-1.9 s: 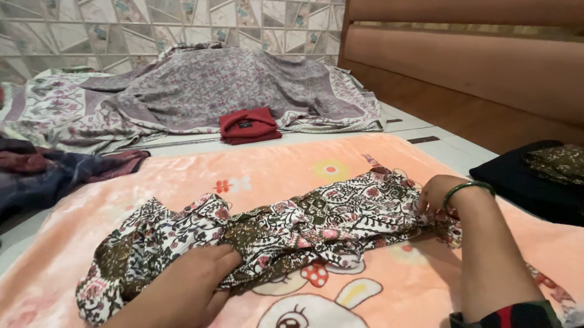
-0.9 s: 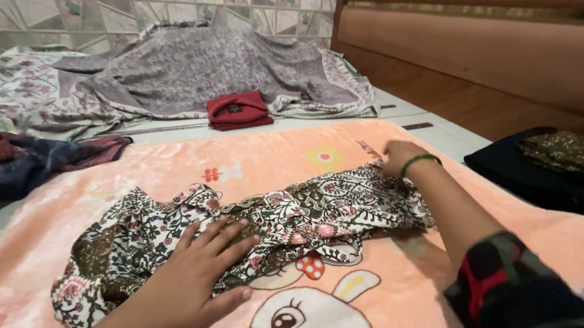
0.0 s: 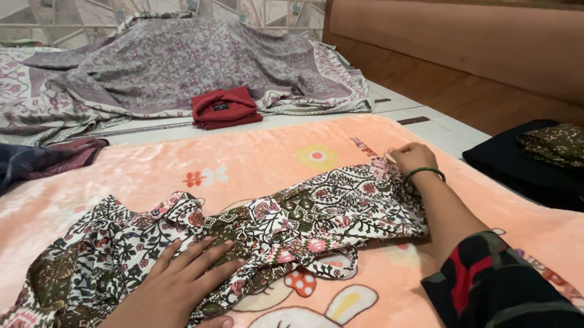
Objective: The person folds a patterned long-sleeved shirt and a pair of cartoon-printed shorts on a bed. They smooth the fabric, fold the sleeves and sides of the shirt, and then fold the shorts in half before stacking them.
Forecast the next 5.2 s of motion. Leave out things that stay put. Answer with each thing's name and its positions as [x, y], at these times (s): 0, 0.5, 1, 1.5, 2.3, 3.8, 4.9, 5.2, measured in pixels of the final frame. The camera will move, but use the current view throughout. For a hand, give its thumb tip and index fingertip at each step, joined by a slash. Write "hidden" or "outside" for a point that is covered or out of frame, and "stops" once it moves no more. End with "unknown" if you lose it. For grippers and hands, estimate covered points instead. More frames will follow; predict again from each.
olive and white patterned shirt: [237, 239] [234, 240] [234, 239] [236, 238] [240, 242] [156, 291] [229, 236] [229, 244]
left hand: [233, 318]/[240, 257] [230, 319]/[238, 256] [230, 316]/[239, 256] [231, 315]/[241, 256] [232, 319]/[240, 257] [87, 249]/[115, 227] [94, 235]/[97, 218] [93, 229]/[85, 208]
right hand: [389, 150]/[401, 157] [367, 173]/[367, 164] [375, 173]/[370, 165] [388, 166]/[398, 161] [314, 233]/[303, 201] outside/[176, 289] [323, 146]/[321, 135] [320, 183]/[328, 165]

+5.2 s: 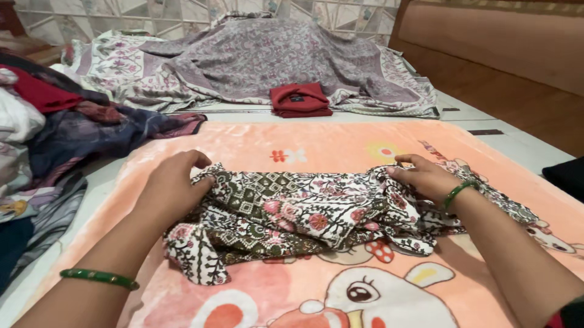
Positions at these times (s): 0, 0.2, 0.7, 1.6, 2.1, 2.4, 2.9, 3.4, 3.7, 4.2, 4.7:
olive and white patterned shirt: [310, 211] [317, 213] [327, 210] [321, 209] [320, 210] [320, 210] [320, 210] [320, 210] [320, 210] [315, 210] [311, 212]
left hand: [211, 181]/[206, 165] [240, 182]/[235, 162] [288, 231]/[282, 188] [288, 237]/[281, 193] [313, 253]/[312, 191] [304, 263]/[301, 206] [304, 263]/[300, 206] [302, 264]/[299, 208] [301, 265]/[303, 207] stops
right hand: [389, 173]/[394, 160] [383, 185]/[385, 156] [396, 184]/[402, 163] [417, 203]/[413, 181] [318, 245]/[310, 189] [317, 245]/[307, 192] [352, 204]/[363, 171] [365, 181]/[369, 156] [434, 181]/[474, 169] [443, 194]/[457, 195] [399, 199]/[390, 174]

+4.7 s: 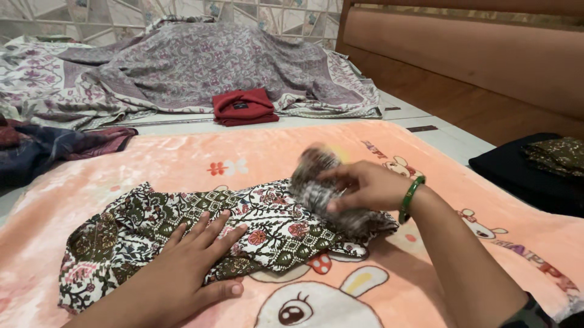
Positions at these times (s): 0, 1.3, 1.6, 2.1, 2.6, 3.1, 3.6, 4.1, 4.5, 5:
olive and white patterned shirt: [237, 230] [233, 231] [241, 230] [169, 235] [149, 245] [161, 255] [165, 269] [173, 258] [171, 254] [151, 245]
left hand: [241, 287]/[242, 224] [241, 290]/[242, 224] [241, 281]/[240, 222] [101, 158]/[137, 181] [119, 187]/[130, 196] [109, 211]/[120, 223] [165, 240]/[155, 185] [176, 278]/[157, 211] [185, 291]/[168, 212] [168, 301]/[160, 235]
right hand: [336, 203]/[328, 178] [338, 180]/[354, 189] [347, 185]/[353, 193] [220, 153]/[232, 114] [122, 194]/[146, 179] [178, 241]/[178, 198] [171, 263]/[168, 208] [221, 191]/[234, 184] [211, 224]/[227, 233] [199, 185]/[192, 207]

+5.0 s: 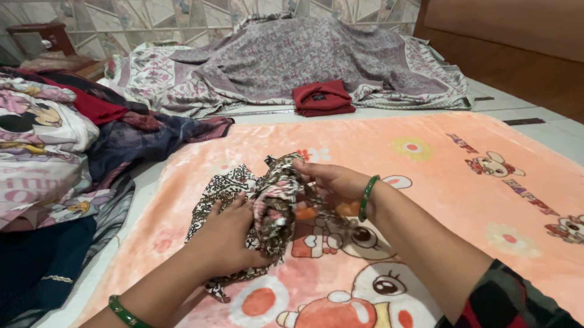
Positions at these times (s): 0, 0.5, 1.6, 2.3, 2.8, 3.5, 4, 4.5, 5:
olive and white patterned shirt: [255, 214] [242, 176] [265, 223] [273, 225] [265, 235] [263, 228] [264, 234] [264, 227] [274, 231]
left hand: [270, 262]/[261, 207] [219, 181]/[240, 183] [241, 276]/[243, 243] [211, 216]/[207, 222] [215, 235]/[208, 239] [215, 248]/[228, 197] [222, 273]/[238, 257] [220, 262]/[193, 216] [241, 260]/[238, 240]
right hand: [298, 166]/[289, 186] [291, 186]/[301, 150] [314, 222]/[332, 208] [340, 204]/[343, 198] [305, 190]/[305, 181] [319, 248]/[309, 228] [316, 256]/[311, 243] [303, 240]/[309, 195] [302, 235]/[300, 213]

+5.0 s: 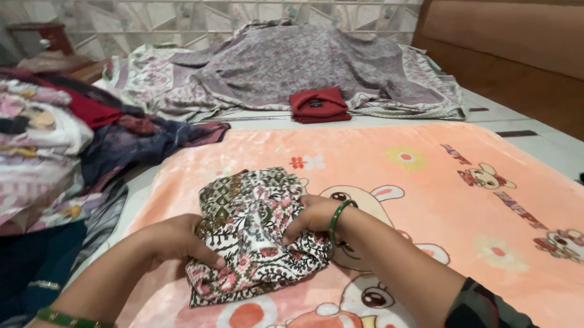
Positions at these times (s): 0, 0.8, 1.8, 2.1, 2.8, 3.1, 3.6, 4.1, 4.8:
olive and white patterned shirt: [255, 235] [537, 189] outside outside outside hidden hidden hidden hidden
left hand: [221, 265]/[220, 245] [504, 224]/[478, 189] outside [352, 214]/[341, 190] [186, 242]/[165, 205] [188, 250]/[175, 204] [192, 250]/[185, 205] [174, 245]/[164, 214] [171, 250]/[156, 222]
right hand: [284, 240]/[283, 218] [564, 183]/[522, 158] outside [522, 184]/[535, 175] [352, 227]/[359, 199] [353, 227]/[359, 202] [357, 219]/[365, 196] [364, 223]/[369, 203] [344, 235]/[343, 207]

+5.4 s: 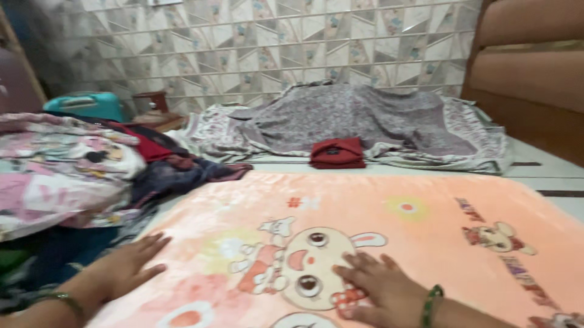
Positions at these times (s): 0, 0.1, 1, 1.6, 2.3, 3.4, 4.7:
pink cartoon-printed shorts: [50, 171] [50, 171] [50, 171] [50, 171] [164, 194] [273, 254] [316, 251]
left hand: [164, 269]/[169, 237] [161, 273]/[168, 238] [151, 244]/[151, 220] [86, 212]/[61, 191] [115, 232]/[95, 204] [191, 259]/[207, 246] [249, 279]/[249, 258]

